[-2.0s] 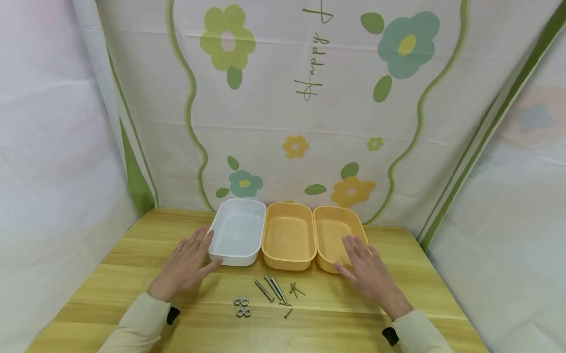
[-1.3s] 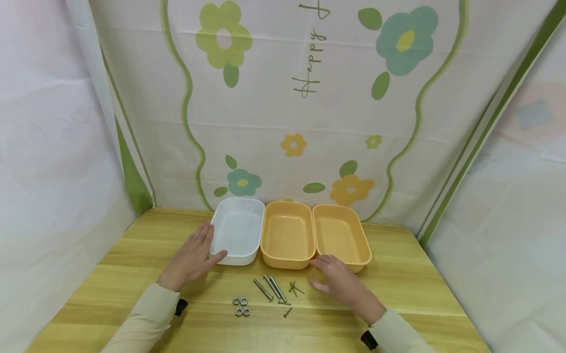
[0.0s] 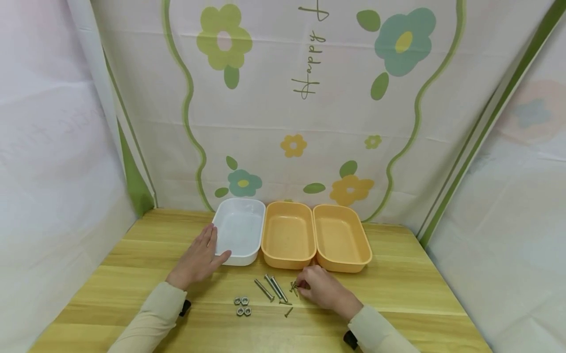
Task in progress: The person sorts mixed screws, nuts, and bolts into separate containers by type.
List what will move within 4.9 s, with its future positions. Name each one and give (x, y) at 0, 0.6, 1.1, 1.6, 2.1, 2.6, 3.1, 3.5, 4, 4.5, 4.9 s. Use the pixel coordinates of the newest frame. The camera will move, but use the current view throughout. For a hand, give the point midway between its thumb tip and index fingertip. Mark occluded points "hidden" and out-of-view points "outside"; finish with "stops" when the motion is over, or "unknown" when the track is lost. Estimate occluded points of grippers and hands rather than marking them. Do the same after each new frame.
small dark screw: (297, 287) (301, 279) (299, 263) (287, 247) (267, 238) (251, 235) (249, 230) stops
right hand: (296, 292) (303, 284) (299, 267) (288, 250) (268, 242) (250, 238) (247, 229) (267, 232) (286, 263) (292, 286) (292, 293)

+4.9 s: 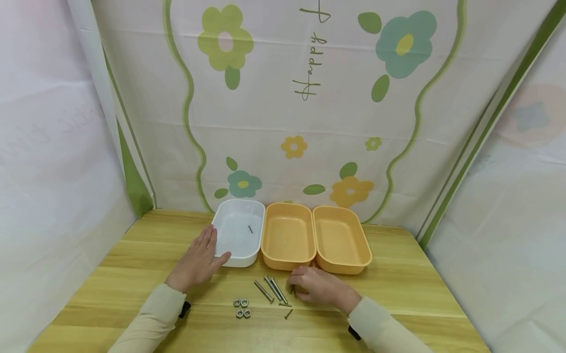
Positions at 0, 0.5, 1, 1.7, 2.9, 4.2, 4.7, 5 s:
longer thin screw: (294, 291) (291, 290) (292, 286) (283, 260) (246, 234) (247, 247) stops
right hand: (292, 295) (295, 296) (298, 290) (284, 263) (249, 236) (290, 253) (299, 273) (297, 281)

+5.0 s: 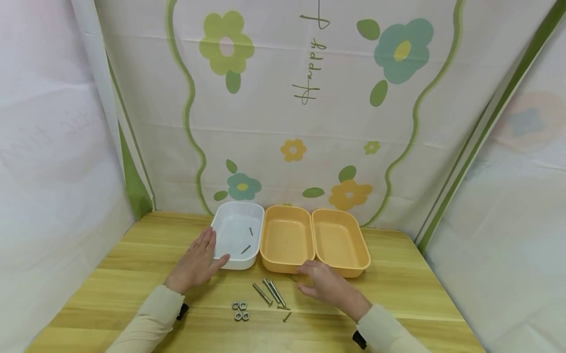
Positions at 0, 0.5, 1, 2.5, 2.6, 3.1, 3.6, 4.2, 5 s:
small brass screw: (294, 279) (294, 279) (292, 282) (291, 285) (291, 282) (285, 261) (266, 244) (246, 234) (239, 246)
right hand: (296, 283) (294, 288) (290, 290) (296, 290) (296, 287) (290, 265) (270, 248) (249, 235) (273, 262)

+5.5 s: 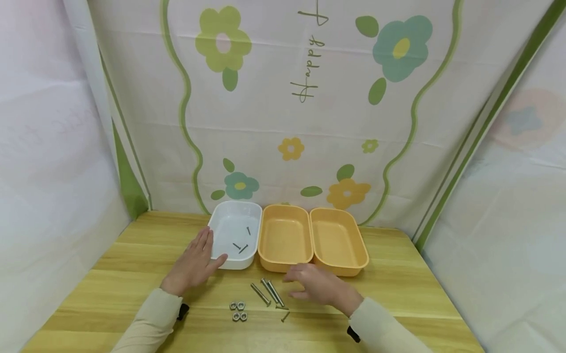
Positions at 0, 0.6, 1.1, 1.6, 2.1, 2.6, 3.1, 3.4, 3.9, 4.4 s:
small brass screw: (282, 308) (281, 307) (281, 308) (284, 306) (284, 295) (279, 274) (269, 254) (262, 244) (250, 238) (235, 234)
right hand: (285, 293) (283, 313) (282, 312) (284, 311) (285, 300) (280, 279) (271, 258) (262, 249) (248, 242) (241, 237)

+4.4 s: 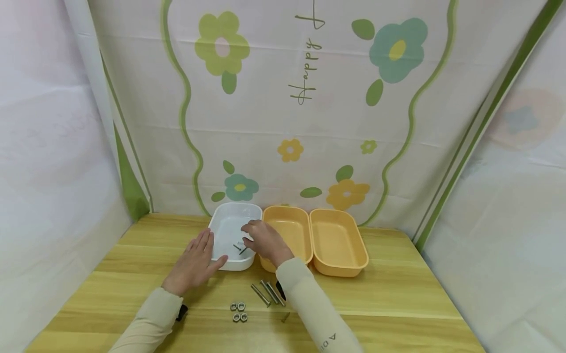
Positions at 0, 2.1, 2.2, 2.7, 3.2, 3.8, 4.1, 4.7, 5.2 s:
small brass screw: (286, 318) (285, 318) (285, 318) (282, 315) (271, 300) (259, 270) (250, 254) (242, 239) (235, 254)
right hand: (242, 238) (285, 324) (284, 324) (286, 324) (275, 306) (262, 274) (254, 259) (243, 243) (239, 237)

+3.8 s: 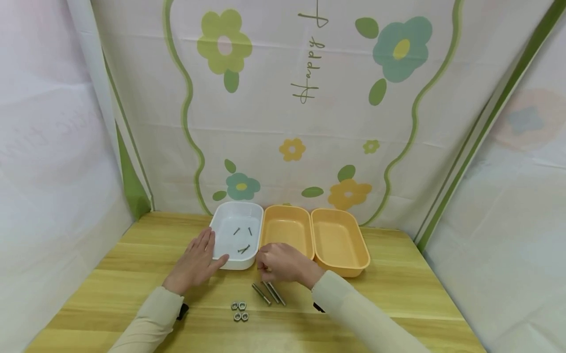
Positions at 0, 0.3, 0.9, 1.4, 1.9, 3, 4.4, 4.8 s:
small brass screw: (261, 270) (252, 253) (243, 238) (236, 253) stops
right hand: (263, 274) (255, 258) (245, 243) (240, 236) (255, 233) (300, 247) unknown

